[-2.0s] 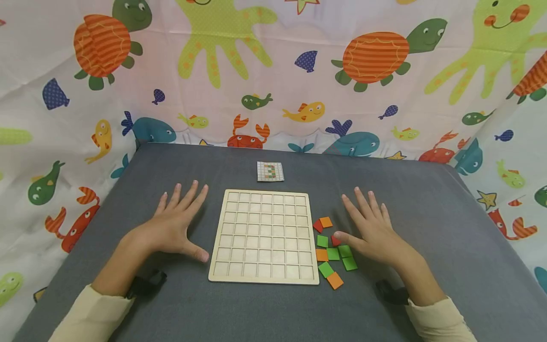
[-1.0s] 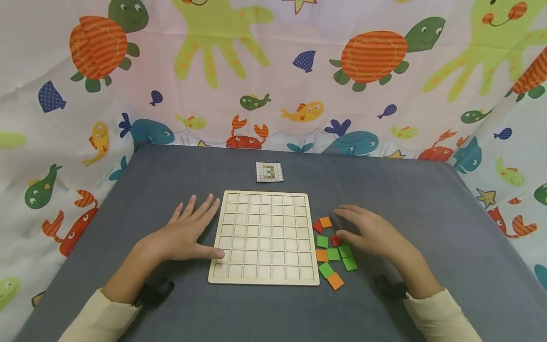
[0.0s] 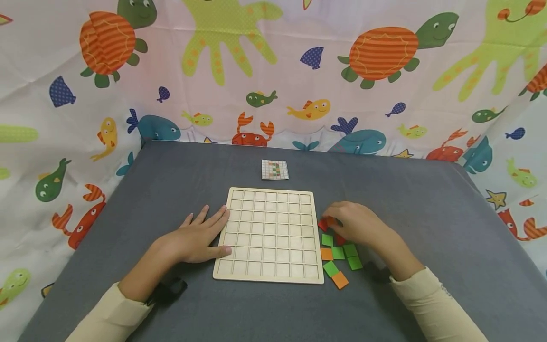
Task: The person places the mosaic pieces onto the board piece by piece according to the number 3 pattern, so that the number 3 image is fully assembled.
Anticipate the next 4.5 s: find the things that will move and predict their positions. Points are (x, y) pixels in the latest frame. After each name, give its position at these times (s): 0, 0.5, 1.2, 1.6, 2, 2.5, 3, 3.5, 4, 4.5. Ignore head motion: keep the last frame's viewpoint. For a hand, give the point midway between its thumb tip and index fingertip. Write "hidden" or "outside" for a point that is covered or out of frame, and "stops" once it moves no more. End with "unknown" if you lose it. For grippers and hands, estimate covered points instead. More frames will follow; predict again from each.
orange square tile: (326, 214) (323, 206) (289, 206) (277, 205) (267, 206) (261, 205) stops
right hand: (328, 223) (320, 212) (288, 208) (277, 206) (269, 207) (264, 206) (269, 207) (272, 215) (309, 226) (331, 240)

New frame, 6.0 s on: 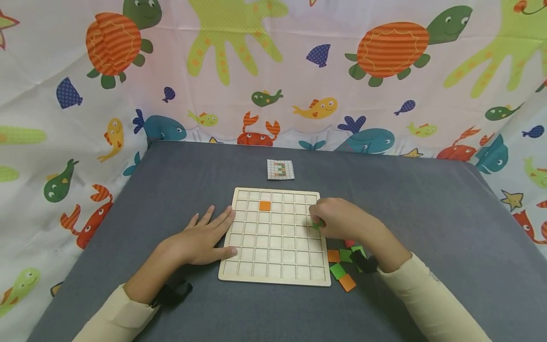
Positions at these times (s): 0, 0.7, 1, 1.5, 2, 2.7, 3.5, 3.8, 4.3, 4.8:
green square tile: (318, 225) (301, 218) (296, 214) (289, 211) (280, 209) stops
red quarter-circle tile: (328, 223) (328, 223) (328, 223) (328, 223) (328, 223) (328, 223) (328, 223) (328, 222) (327, 217) (322, 213)
right hand: (324, 226) (304, 218) (299, 214) (295, 209) (287, 207) (283, 207) (327, 214) (331, 222) (331, 220) (322, 216)

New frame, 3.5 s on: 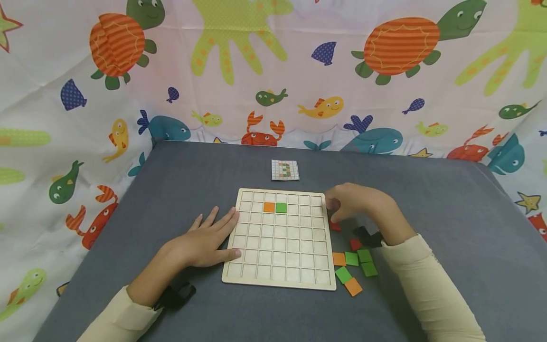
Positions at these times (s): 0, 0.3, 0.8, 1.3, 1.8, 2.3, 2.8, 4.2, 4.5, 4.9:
red quarter-circle tile: (335, 226) (333, 224) (332, 219) (327, 215) (321, 215) (311, 214) (306, 217) (295, 209) stops
right hand: (332, 216) (337, 224) (336, 222) (327, 218) (321, 218) (314, 214) (311, 215) (303, 214) stops

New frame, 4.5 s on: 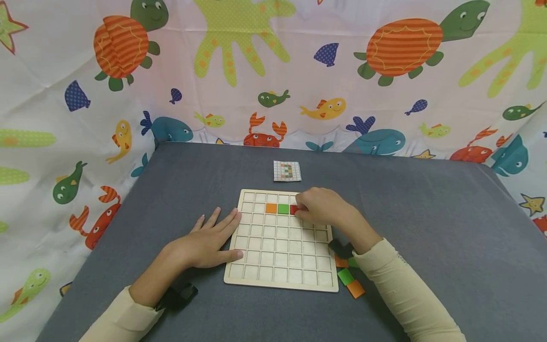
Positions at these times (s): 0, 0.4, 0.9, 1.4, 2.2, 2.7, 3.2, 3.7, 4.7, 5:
green square tile: hidden hidden hidden (367, 257) (363, 258) (362, 246) (362, 238) (360, 231) (359, 224) (348, 221)
orange square tile: (341, 262) (341, 262) (341, 262) (341, 262) (342, 259) (339, 242) stops
green square tile: (371, 271) (371, 271) (371, 271) (371, 271) (370, 271) (366, 259) (363, 248) (361, 242) stops
red quarter-circle tile: (356, 247) (356, 247) (356, 247) (356, 247) (356, 247) (351, 239) (349, 235) (348, 228) stops
green square tile: (352, 263) (352, 263) (352, 263) (352, 263) (356, 264) (353, 252) (352, 247) (350, 240) (348, 234) (348, 234)
green square tile: (346, 276) (346, 276) (346, 276) (346, 276) (346, 274) (341, 254) stops
orange square tile: (356, 289) (356, 289) (356, 289) (356, 289) (354, 287) (351, 266) (353, 258) stops
right hand: (304, 214) (306, 213) (308, 216) (341, 227) (353, 270) (349, 259) (353, 245) (353, 236) (353, 226) (343, 226)

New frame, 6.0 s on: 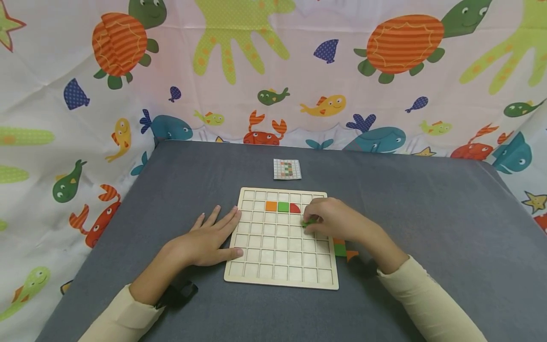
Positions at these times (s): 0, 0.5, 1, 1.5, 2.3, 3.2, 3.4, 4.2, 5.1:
green square tile: (308, 222) (301, 222) (294, 221) stops
orange square tile: (338, 240) (338, 240) (338, 240) (338, 240) (338, 240) (338, 240) (336, 236) (336, 226) (323, 230)
right hand: (307, 229) (303, 227) (297, 225) (301, 220) (340, 219) (344, 235) (340, 237) (343, 227) (324, 232)

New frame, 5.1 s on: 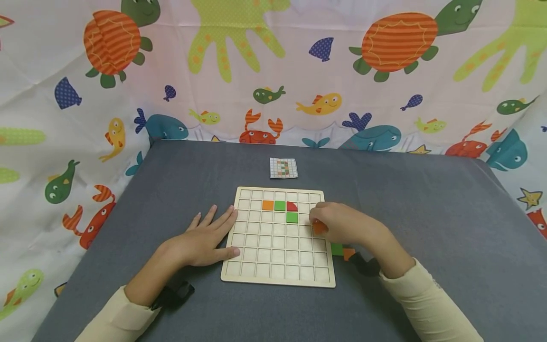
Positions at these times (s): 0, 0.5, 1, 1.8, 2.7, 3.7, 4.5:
orange square tile: (320, 228) (305, 230) (299, 231) (292, 230) stops
green square tile: (361, 235) (361, 235) (361, 235) (361, 235) hidden (344, 223) (320, 229)
red quarter-circle tile: (347, 222) (347, 222) (347, 222) (347, 222) (347, 222) (333, 221) hidden
right hand: (320, 230) (306, 232) (301, 235) (298, 234) (356, 228) (351, 223) (325, 230)

